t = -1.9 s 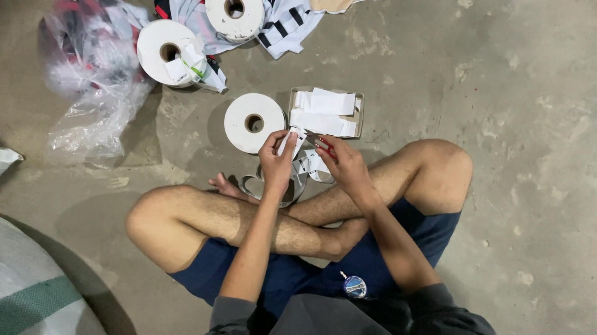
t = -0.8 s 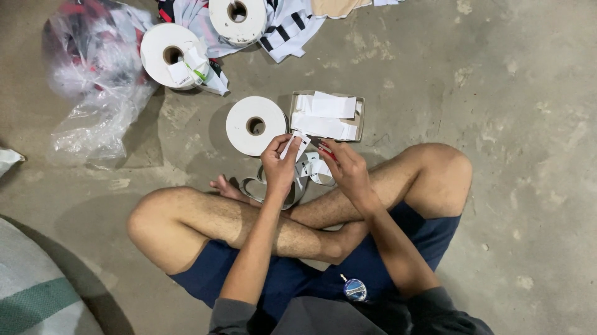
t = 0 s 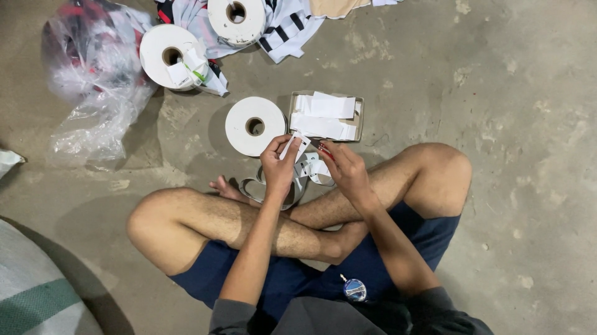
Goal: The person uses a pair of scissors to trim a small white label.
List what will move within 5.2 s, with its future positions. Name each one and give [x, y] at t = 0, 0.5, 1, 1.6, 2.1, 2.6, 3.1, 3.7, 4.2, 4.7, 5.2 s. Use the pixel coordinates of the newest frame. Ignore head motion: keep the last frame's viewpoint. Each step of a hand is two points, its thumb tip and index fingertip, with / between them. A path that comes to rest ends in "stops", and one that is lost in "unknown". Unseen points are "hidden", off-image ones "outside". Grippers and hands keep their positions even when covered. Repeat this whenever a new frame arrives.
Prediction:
red-handled thread scissors: [322, 149] [340, 134] [342, 144] [339, 146] [345, 143] [349, 141] [346, 145] [350, 141] [342, 143] [352, 149] [342, 165]
long white printed label strip: [303, 163] [308, 165] [310, 159] [316, 161] [317, 161] [317, 156] [315, 159] [322, 168] [319, 163] stops
left hand: [298, 139]/[295, 136] [304, 141]/[302, 142] [313, 148]/[296, 137] [316, 149]/[306, 147] [314, 150]/[308, 146] [313, 155]/[301, 126] [311, 164]/[316, 133] [320, 171]/[324, 141] [324, 166]/[326, 158] [322, 164]/[325, 143] [324, 168]/[325, 147]
right hand: [320, 153]/[323, 144] [342, 141]/[333, 141] [322, 148]/[324, 143] [323, 149]/[323, 144] [332, 137]/[328, 147] [322, 149]/[341, 152] [328, 144]/[340, 154] [328, 146]/[333, 142] [323, 149]/[326, 147] [351, 146]/[344, 155] [339, 165]/[334, 164]

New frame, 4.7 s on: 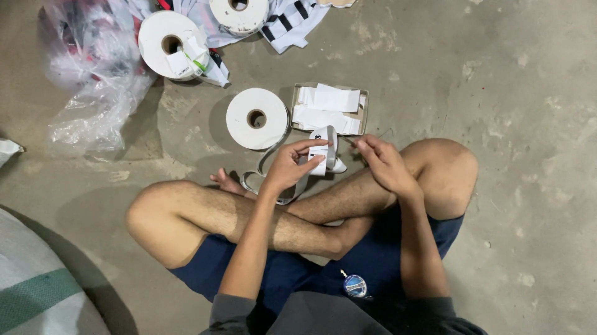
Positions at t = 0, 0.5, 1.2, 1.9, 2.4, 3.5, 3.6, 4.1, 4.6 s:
red-handled thread scissors: [357, 142] [347, 158] [339, 158] [339, 159] [339, 159] [395, 126] [394, 126] [379, 129] [364, 137]
long white printed label strip: [320, 155] [320, 158] [321, 158] [323, 161] [321, 166] [343, 152] [343, 151] [354, 141] [337, 166]
short white label piece: hidden hidden hidden hidden hidden [330, 136] [330, 135] [327, 155] [293, 129]
left hand: [327, 157]/[330, 136] [328, 161]/[330, 139] [329, 163]/[334, 144] [330, 166]/[334, 147] [330, 167]/[335, 143] [314, 146]/[311, 136] [313, 143]/[311, 135] [318, 163]/[315, 147] [298, 132]/[300, 131]
right hand: [357, 139]/[349, 149] [344, 158]/[338, 157] [336, 161]/[330, 158] [334, 160]/[328, 160] [335, 160]/[328, 160] [358, 126]/[382, 137] [358, 126]/[381, 137] [361, 136]/[372, 139] [345, 134]/[352, 134]

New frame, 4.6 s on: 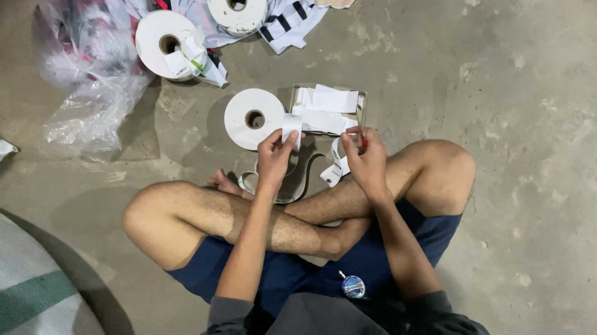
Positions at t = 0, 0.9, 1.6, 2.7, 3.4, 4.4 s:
red-handled thread scissors: [363, 137] [360, 139] [384, 125] [377, 106] [349, 101] [345, 103]
long white printed label strip: [336, 166] [324, 165] [323, 158] stops
short white label piece: [292, 128] [300, 133] [328, 144] [327, 111] [333, 108] [332, 109]
left hand: [297, 132]/[299, 130] [280, 132]/[281, 131] [317, 144]/[316, 141] [298, 111]/[303, 106] [323, 116]/[334, 102] [323, 117]/[327, 104]
right hand: [344, 133]/[351, 134] [331, 140]/[353, 144] [350, 123]/[371, 137] [352, 114]/[370, 118] [347, 105]/[350, 101] [342, 108]/[345, 106]

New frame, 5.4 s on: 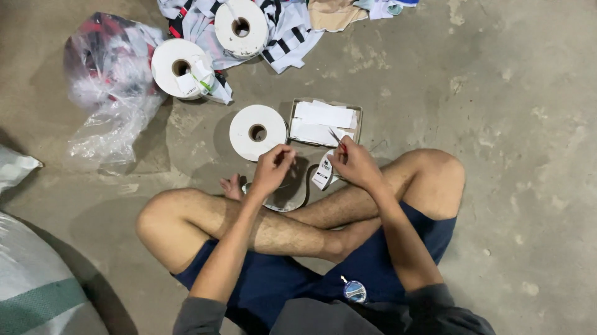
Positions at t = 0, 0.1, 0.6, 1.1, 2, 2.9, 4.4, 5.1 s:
red-handled thread scissors: [339, 142] [339, 149] [354, 144] [362, 139] [368, 137] [372, 137] [339, 164] [336, 168]
long white printed label strip: [323, 173] [325, 173] [324, 156] [322, 154] [328, 163] [333, 164] [314, 157] [318, 160]
left hand: [294, 155]/[297, 156] [305, 166]/[299, 171] [331, 171]/[316, 138] [326, 173]/[317, 155] [326, 177]/[324, 174] [327, 189]/[331, 182] [317, 168]/[311, 140] [319, 176]/[317, 148]
right hand: [328, 158]/[341, 152] [329, 168]/[344, 160] [330, 158]/[351, 153] [333, 149]/[356, 148] [339, 143]/[360, 147] [344, 141]/[365, 148] [336, 156]/[335, 174] [334, 162]/[330, 170]

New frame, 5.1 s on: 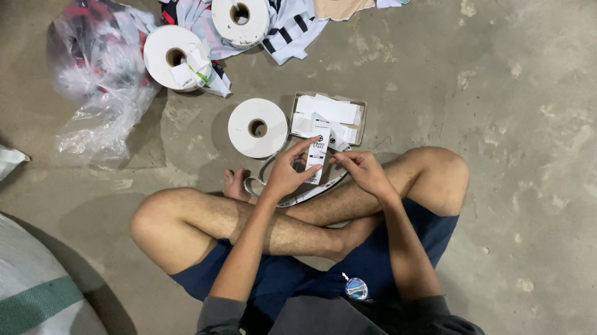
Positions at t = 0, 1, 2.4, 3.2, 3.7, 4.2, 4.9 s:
red-handled thread scissors: [336, 159] [352, 145] [354, 150] [353, 152] [336, 152] [330, 152] [329, 153]
long white printed label strip: [317, 152] [317, 145] [321, 150] [320, 150] [300, 153] [301, 153] [309, 152]
left hand: [317, 168]/[316, 138] [315, 162]/[313, 137] [318, 156]/[316, 150] [318, 154]/[318, 150] [294, 138]/[298, 139] [298, 140]/[301, 140] [309, 148]/[312, 143]
right hand: [334, 154]/[329, 162] [351, 144]/[351, 160] [326, 153]/[350, 161] [323, 154]/[348, 163] [329, 155]/[331, 147] stops

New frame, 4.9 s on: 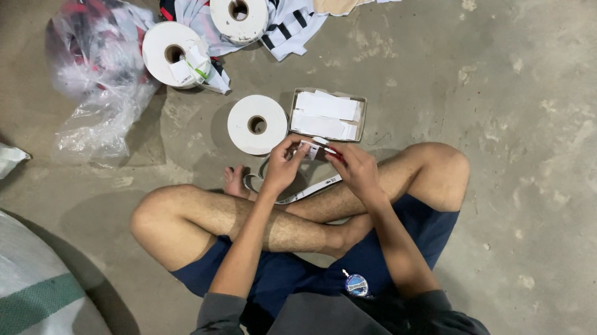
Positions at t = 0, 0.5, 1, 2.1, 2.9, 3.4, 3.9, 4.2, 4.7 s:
red-handled thread scissors: [329, 151] [336, 155] [335, 150] [335, 153] [341, 147] [340, 152] [354, 144] stops
long white printed label strip: [309, 150] [308, 154] [304, 150] [309, 152] [325, 151] [314, 154] stops
left hand: [309, 146]/[312, 141] [309, 146]/[311, 140] [304, 142]/[309, 138] [309, 146]/[311, 142] [320, 152]/[326, 149] [320, 152]/[320, 150] [315, 147]/[313, 141] stops
right hand: [327, 156]/[329, 146] [328, 157]/[338, 151] [332, 154]/[341, 148] [337, 149]/[335, 158] [329, 152]/[330, 153] [321, 155]/[326, 153] [323, 148]/[345, 153] [324, 149]/[348, 157] [319, 150]/[342, 157]

